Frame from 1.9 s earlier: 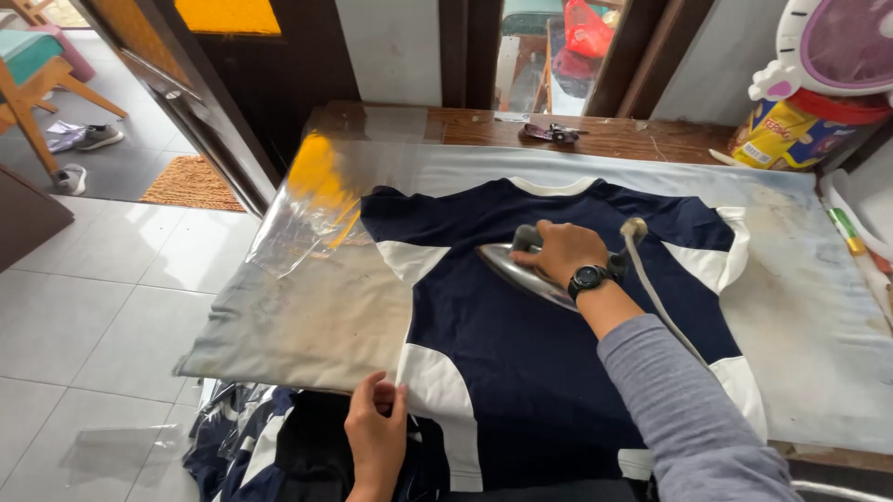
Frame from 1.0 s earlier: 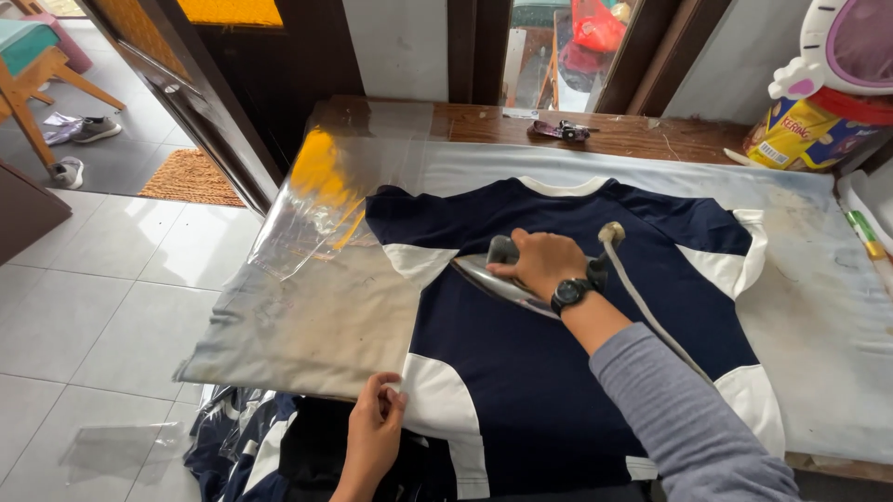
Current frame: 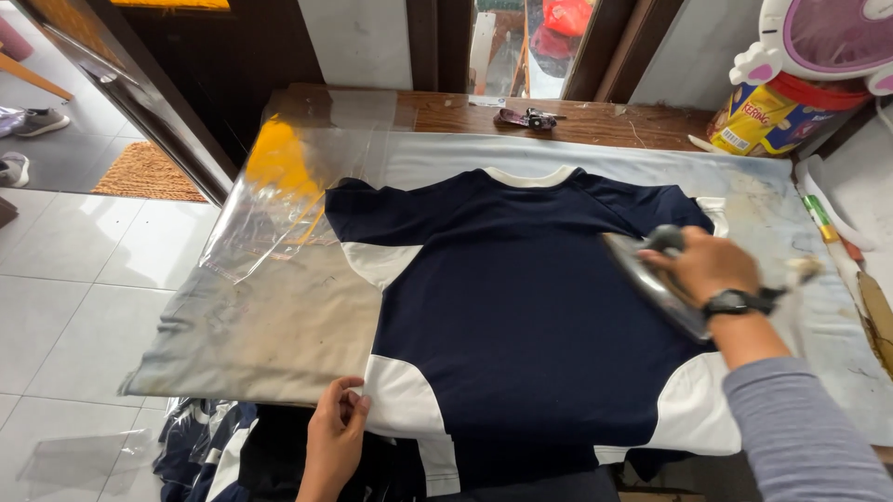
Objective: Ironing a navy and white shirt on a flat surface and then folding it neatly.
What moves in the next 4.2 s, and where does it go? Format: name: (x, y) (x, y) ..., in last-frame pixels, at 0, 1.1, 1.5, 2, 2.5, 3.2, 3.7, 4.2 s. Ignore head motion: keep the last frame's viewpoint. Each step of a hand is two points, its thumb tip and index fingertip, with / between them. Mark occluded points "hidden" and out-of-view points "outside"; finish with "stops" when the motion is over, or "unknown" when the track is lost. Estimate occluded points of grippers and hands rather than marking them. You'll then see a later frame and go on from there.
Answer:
grey corded clothes iron: (670, 283) (524, 230) (645, 231) (635, 395) (635, 372) (488, 376) (740, 349) (622, 278)
left hand: (364, 400)/(365, 386) (366, 404)/(366, 391) (365, 403)/(363, 391) (362, 399)/(363, 387) (370, 417)/(349, 394) (357, 415)/(356, 393) (428, 324)/(424, 299) (466, 294)/(443, 263)
right hand: (640, 250)/(683, 256) (494, 222)/(527, 206) (615, 199)/(658, 209) (594, 382)/(637, 365) (595, 353)/(631, 344) (442, 357)/(473, 337) (698, 299)/(751, 320) (576, 269)/(623, 258)

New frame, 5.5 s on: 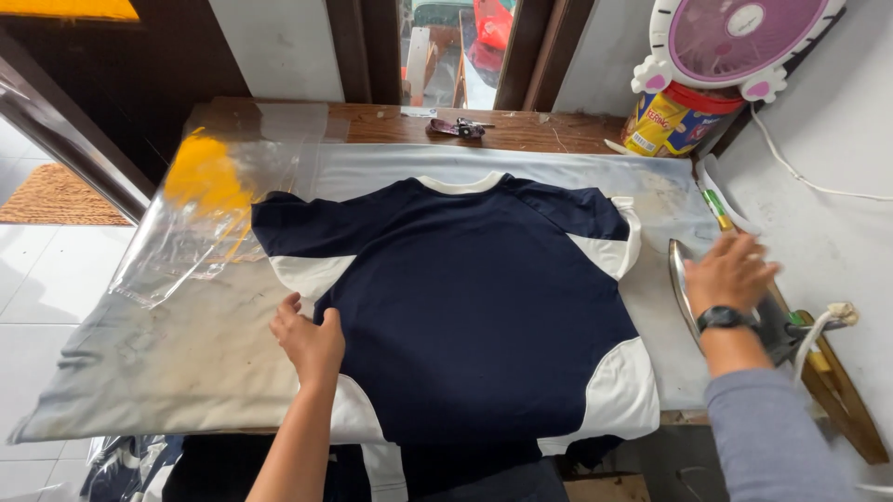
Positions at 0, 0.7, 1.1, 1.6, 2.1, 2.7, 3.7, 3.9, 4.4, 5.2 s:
navy and white shirt: (467, 314) (479, 312) (477, 296) (477, 300) (477, 300) (465, 303) (480, 306) (479, 309) (470, 276) (489, 295)
grey corded clothes iron: (726, 307) (740, 303) (740, 303) (740, 303) (675, 283) (502, 257) (611, 338) (641, 306) (446, 356) (392, 286)
left hand: (325, 315)/(299, 298) (318, 202)/(313, 187) (350, 233)/(337, 188) (320, 348)/(310, 329) (308, 421)/(300, 408) (331, 436)/(309, 430) (335, 443)/(340, 451) (331, 436)/(340, 443) (321, 447)/(319, 449) (323, 460)/(320, 446)
right hand: (684, 261)/(735, 231) (664, 196)/(665, 197) (598, 225)/(632, 207) (659, 341)/(664, 334) (655, 245)/(694, 253) (470, 230)/(513, 221) (587, 297)/(638, 317) (624, 264)/(670, 291) (416, 354)/(458, 324) (358, 265)/(404, 255)

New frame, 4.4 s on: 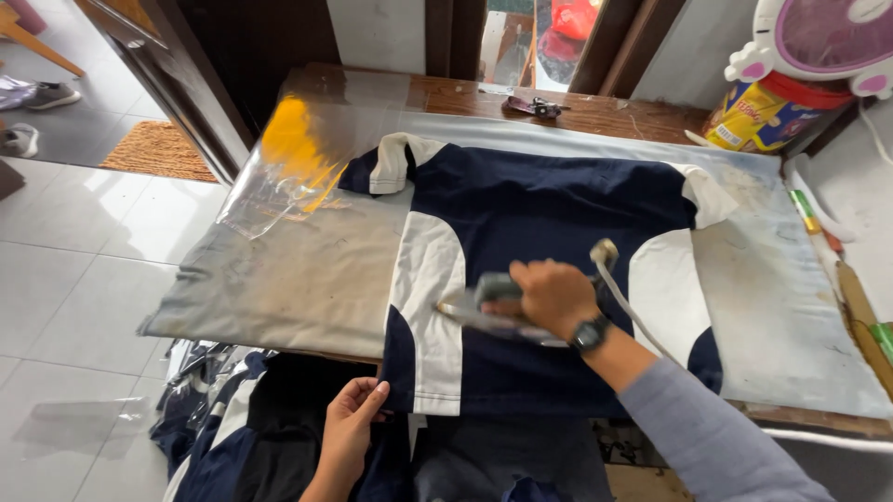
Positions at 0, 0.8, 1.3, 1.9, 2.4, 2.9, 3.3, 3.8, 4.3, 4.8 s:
navy and white shirt: (537, 248) (557, 265) (544, 264) (543, 274) (546, 282) (564, 277) (556, 265) (548, 269) (541, 278) (541, 296)
grey corded clothes iron: (519, 310) (469, 244) (544, 343) (599, 375) (701, 341) (470, 281) (470, 273) (722, 319) (645, 294) (514, 246)
left hand: (385, 386)/(383, 388) (390, 394)/(386, 384) (373, 393)/(372, 382) (381, 386)/(368, 376) (389, 389)/(379, 420) (387, 395)/(360, 424) (360, 379)/(352, 385) (469, 259)/(447, 229) (458, 263)/(435, 234) (394, 260)/(388, 241)
right hand: (484, 310)/(525, 289) (434, 225)/(477, 221) (514, 341)/(553, 318) (559, 374)/(598, 352) (673, 326)/(714, 326) (438, 282)/(478, 260) (438, 274)/(476, 255) (676, 291)/(726, 305) (611, 280)/(655, 276) (481, 243)/(518, 232)

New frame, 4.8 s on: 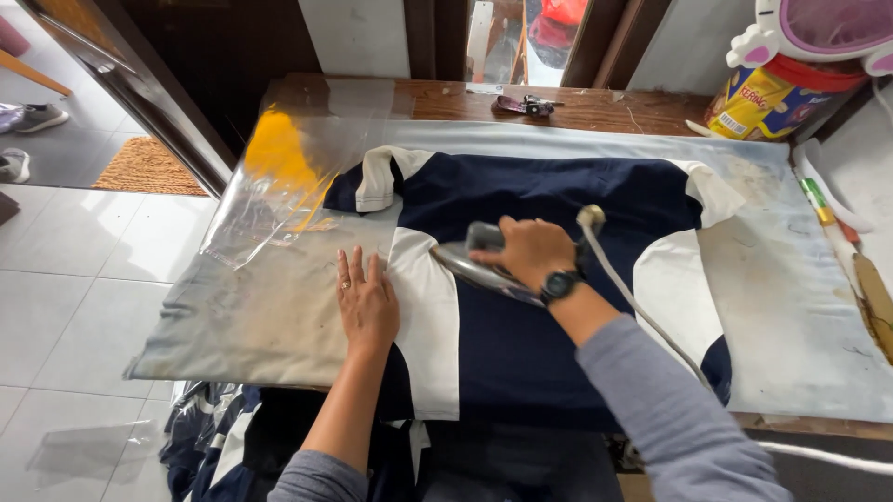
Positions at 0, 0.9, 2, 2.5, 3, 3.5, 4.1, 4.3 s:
navy and white shirt: (537, 307) (534, 286) hidden (495, 350) (493, 351) (472, 344) stops
grey corded clothes iron: (502, 265) (788, 297) (824, 308) stops
right hand: (469, 259)/(509, 244) (768, 251)/(827, 273) (620, 394)/(624, 382) (678, 343)/(705, 315) (709, 362)/(727, 364) (693, 347)/(711, 349) (679, 254)/(691, 258) (669, 261)/(688, 252)

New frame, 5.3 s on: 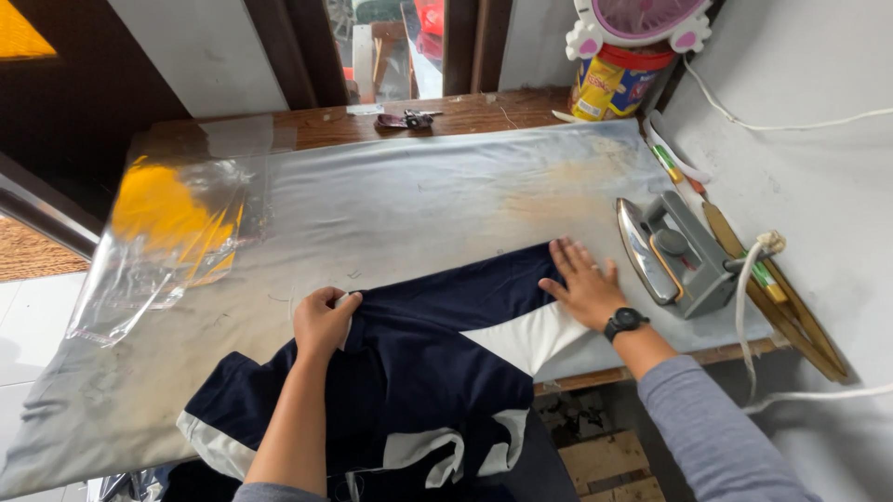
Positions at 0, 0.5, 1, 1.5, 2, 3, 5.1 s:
navy and white shirt: (405, 360) (406, 363) (402, 367) (399, 367) (400, 367) (393, 370) (532, 364)
grey corded clothes iron: (674, 254) (636, 255) (523, 264) (567, 285) (539, 312) (492, 301) (657, 253)
left hand: (356, 296)/(350, 303) (357, 294)/(349, 310) (353, 298)/(346, 305) (354, 299)/(347, 305) (353, 298)/(346, 305) (346, 298)/(343, 310) (345, 268)/(325, 254)
right hand: (546, 272)/(557, 238) (610, 222)/(653, 234) (485, 249)/(532, 241) (528, 262)/(579, 265) (503, 301)/(555, 292) (455, 279)/(500, 277) (766, 421)/(781, 433)

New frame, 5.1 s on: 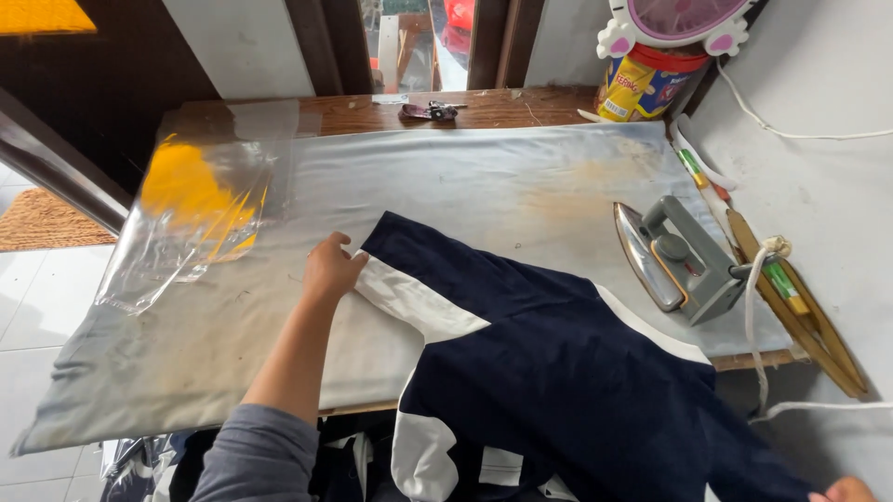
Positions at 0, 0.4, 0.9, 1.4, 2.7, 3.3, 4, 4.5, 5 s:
navy and white shirt: (544, 363) (522, 357) (523, 352) (509, 361) (490, 366) (471, 365) (529, 323) (501, 356) (475, 369)
grey corded clothes iron: (677, 261) (665, 259) (618, 243) (565, 290) (486, 278) (408, 274) (377, 274) (543, 295) (407, 285)
left hand: (364, 256)/(346, 242) (350, 285)/(340, 268) (338, 273)/(334, 276) (334, 278)/(323, 266) (342, 272)/(339, 232) (328, 282)/(308, 266) (412, 421)/(411, 385) (398, 445)/(399, 422) (400, 448)/(405, 426)
right hand: (780, 437)/(793, 450) (661, 249)/(690, 241) (583, 248)/(623, 226) (514, 289)/(555, 266) (441, 270)/(483, 256) (362, 262)/(402, 248) (333, 264)/(368, 248) (496, 295)/(538, 273) (361, 280)/(401, 259)

